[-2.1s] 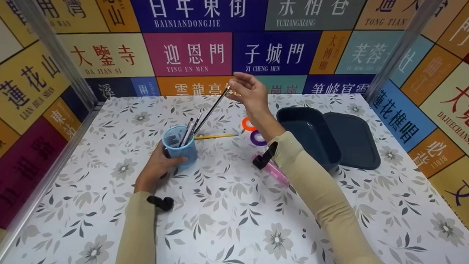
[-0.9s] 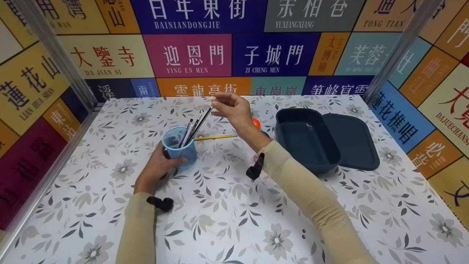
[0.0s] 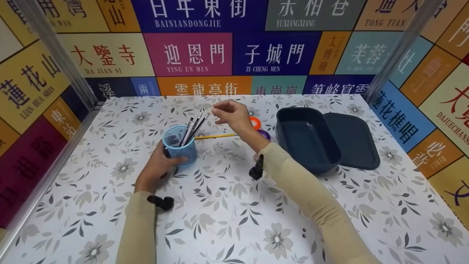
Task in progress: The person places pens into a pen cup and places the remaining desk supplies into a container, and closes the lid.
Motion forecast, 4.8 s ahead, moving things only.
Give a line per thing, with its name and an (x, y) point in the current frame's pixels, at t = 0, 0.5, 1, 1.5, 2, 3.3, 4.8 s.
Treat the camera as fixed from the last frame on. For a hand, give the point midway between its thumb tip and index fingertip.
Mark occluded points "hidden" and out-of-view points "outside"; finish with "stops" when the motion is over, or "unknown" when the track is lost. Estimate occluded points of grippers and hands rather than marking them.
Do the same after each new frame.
yellow pencil: (215, 136) (215, 136) (215, 136) (215, 136) (216, 136) (216, 135) (219, 121)
right hand: (218, 106) (228, 112) (233, 121) (237, 126) (240, 131) (239, 126) (242, 95)

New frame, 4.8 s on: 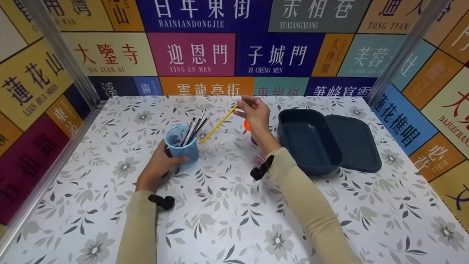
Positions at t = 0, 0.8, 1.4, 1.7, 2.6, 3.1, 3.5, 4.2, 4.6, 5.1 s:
yellow pencil: (221, 121) (206, 122) (201, 127) (200, 130) (196, 135) stops
right hand: (244, 95) (233, 94) (221, 103) (217, 109) (234, 115) (268, 112) (302, 108) (336, 113) (344, 124) (343, 134)

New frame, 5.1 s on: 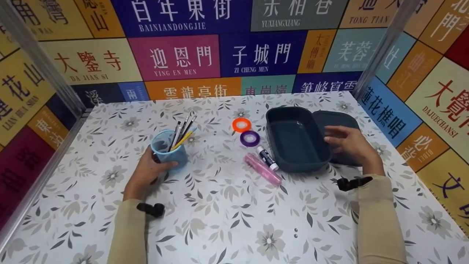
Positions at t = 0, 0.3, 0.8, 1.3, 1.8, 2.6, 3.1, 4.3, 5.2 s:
left hand: (174, 149) (174, 149) (170, 148) (154, 141) (145, 124) (171, 113) (211, 126) (247, 142) (253, 148)

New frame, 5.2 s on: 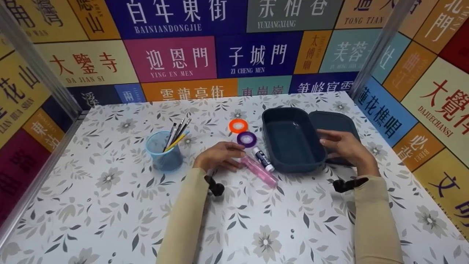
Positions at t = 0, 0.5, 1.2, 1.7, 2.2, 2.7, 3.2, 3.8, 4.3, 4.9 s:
pink translucent tube: (259, 171) (259, 171) (260, 171) (260, 171) (257, 165) (252, 161) (251, 153) (267, 143) (282, 135) (295, 140)
left hand: (250, 149) (250, 154) (253, 158) (250, 159) (249, 150) (248, 143) (247, 133) (264, 125) (276, 119) (290, 125)

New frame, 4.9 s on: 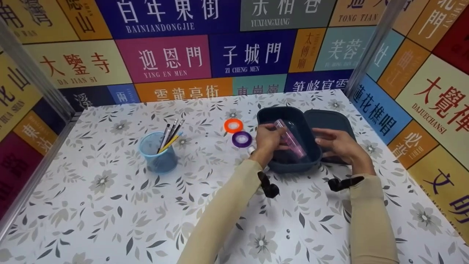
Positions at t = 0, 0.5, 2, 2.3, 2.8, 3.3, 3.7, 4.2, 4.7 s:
pink translucent tube: (290, 139) (294, 144) (302, 147) stops
navy and white glue stick: (251, 151) (251, 151) (251, 151) (251, 151) (251, 151) (258, 161) (259, 160) (259, 162) (255, 167)
left hand: (285, 124) (291, 129) (257, 133) (253, 140) (255, 144) (256, 145) (259, 146) (260, 149) (260, 153)

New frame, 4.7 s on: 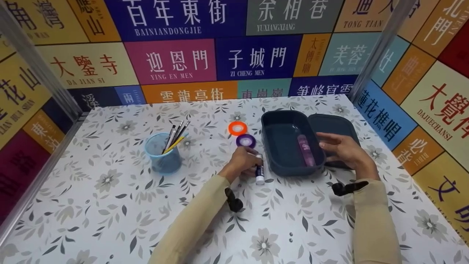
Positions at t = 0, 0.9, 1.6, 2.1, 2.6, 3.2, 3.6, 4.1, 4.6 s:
navy and white glue stick: (259, 169) (255, 161) (265, 148) (279, 145) (287, 143) (294, 149) (300, 156) stops
left hand: (264, 156) (259, 147) (269, 133) (281, 131) (289, 129) (296, 137) (289, 134) (267, 124) (247, 120)

